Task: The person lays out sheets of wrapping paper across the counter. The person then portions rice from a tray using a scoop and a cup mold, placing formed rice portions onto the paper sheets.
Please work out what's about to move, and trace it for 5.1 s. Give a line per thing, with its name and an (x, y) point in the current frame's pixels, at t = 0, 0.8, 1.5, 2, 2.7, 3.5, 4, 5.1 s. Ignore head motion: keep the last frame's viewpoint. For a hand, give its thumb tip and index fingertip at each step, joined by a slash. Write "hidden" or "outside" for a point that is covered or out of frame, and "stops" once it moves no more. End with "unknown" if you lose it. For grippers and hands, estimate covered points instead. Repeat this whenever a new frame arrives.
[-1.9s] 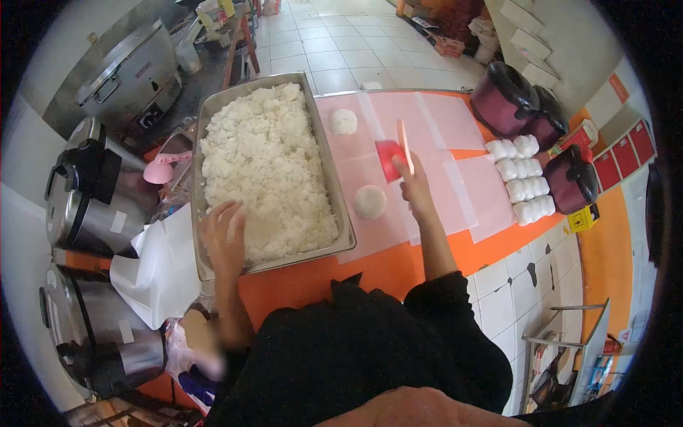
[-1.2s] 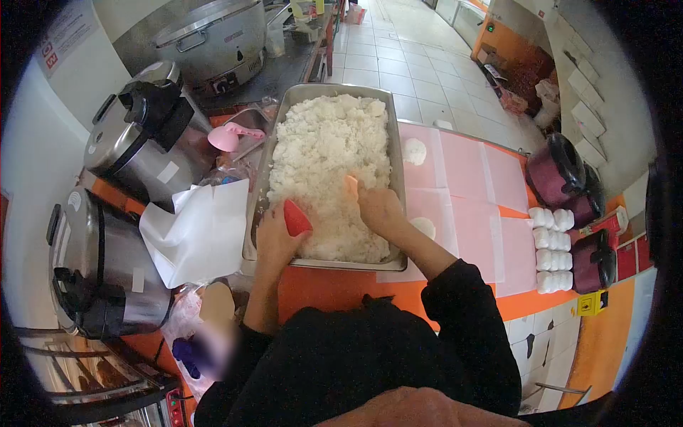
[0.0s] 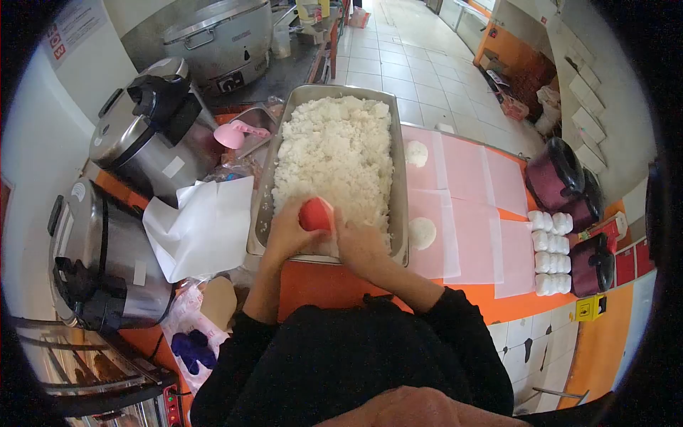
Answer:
red cup mold: (315, 216) (315, 206) (322, 204) (303, 195) (391, 194) (479, 152) (313, 175) (314, 217)
peach plastic rice paddle: (335, 222) (331, 204) (338, 200) (361, 199) (405, 163) (489, 144) (352, 156) (345, 196)
molded rice portion: hidden hidden hidden (304, 187) (386, 193) (467, 164) stops
left hand: (327, 232)/(311, 199) (331, 224)/(309, 181) (337, 223)/(311, 182) (300, 203)/(295, 179) (386, 222)/(368, 185) (318, 213)/(314, 198) (345, 194)/(295, 165) (330, 236)/(304, 204)
right hand: (341, 235)/(340, 210) (349, 222)/(338, 208) (358, 211)/(345, 201) (374, 216)/(369, 201) (416, 193)/(389, 203) (479, 149)/(489, 150) (370, 154)/(357, 159) (363, 205)/(348, 185)

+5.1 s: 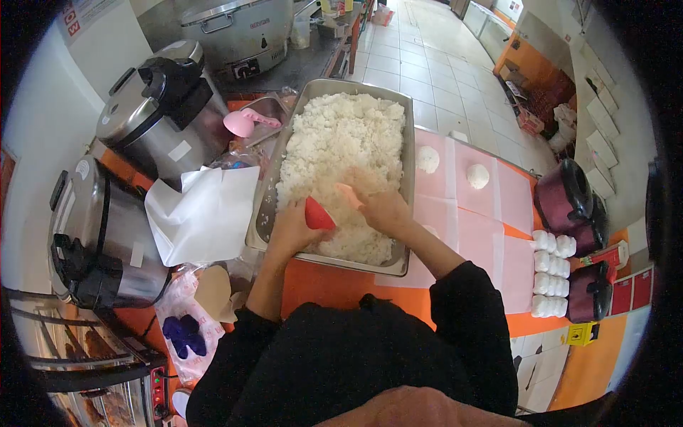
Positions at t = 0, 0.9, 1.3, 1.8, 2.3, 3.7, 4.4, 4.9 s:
red cup mold: (317, 216) (320, 207) (325, 207) (328, 209) (328, 208) (493, 252) (316, 186) (301, 212)
peach plastic rice paddle: (350, 196) (336, 206) (344, 197) (348, 202) (339, 197) (504, 248) (372, 158) (318, 194)
molded rice portion: hidden (323, 187) (328, 187) (324, 190) hidden hidden (476, 257) (476, 257)
left hand: (331, 236)/(308, 201) (338, 228)/(313, 181) (342, 232)/(319, 182) (330, 222)/(324, 192) (338, 230)/(319, 188) (341, 214)/(334, 202) (342, 206)/(289, 167) (315, 226)/(287, 195)
right hand: (368, 208)/(354, 186) (359, 221)/(349, 211) (364, 210)/(354, 200) (372, 220)/(359, 206) (361, 216)/(350, 202) (490, 252)/(501, 248) (387, 174)/(386, 158) (334, 198)/(323, 176)

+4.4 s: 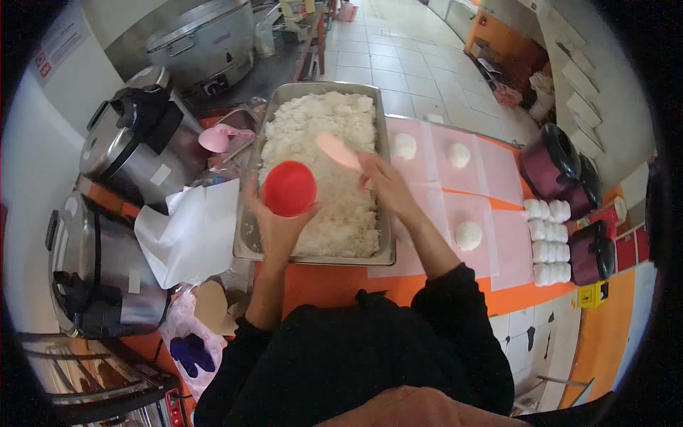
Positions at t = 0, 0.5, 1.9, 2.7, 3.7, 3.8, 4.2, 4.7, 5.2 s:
red cup mold: (289, 189) (283, 217) (295, 210) (304, 214) (305, 214) (335, 213) (489, 229) (529, 245) (345, 206)
peach plastic rice paddle: (341, 153) (296, 197) (314, 198) (313, 205) (350, 181) (362, 182) (513, 220) (537, 234) (365, 178)
molded rice portion: hidden hidden (296, 193) hidden (308, 201) (335, 201) (484, 224) (513, 247) (513, 247)
left hand: (318, 204)/(261, 174) (298, 228)/(267, 202) (299, 219)/(285, 186) (322, 228)/(295, 193) (310, 238)/(284, 193) (342, 238)/(305, 194) (325, 219)/(322, 217) (318, 220)/(313, 212) (377, 230)/(328, 190)
right hand: (358, 165)/(356, 150) (312, 198)/(298, 178) (338, 213)/(325, 202) (331, 213)/(323, 205) (367, 198)/(350, 202) (376, 209)/(342, 218) (511, 232)/(491, 219) (522, 245)/(541, 239) (383, 201)/(365, 201)

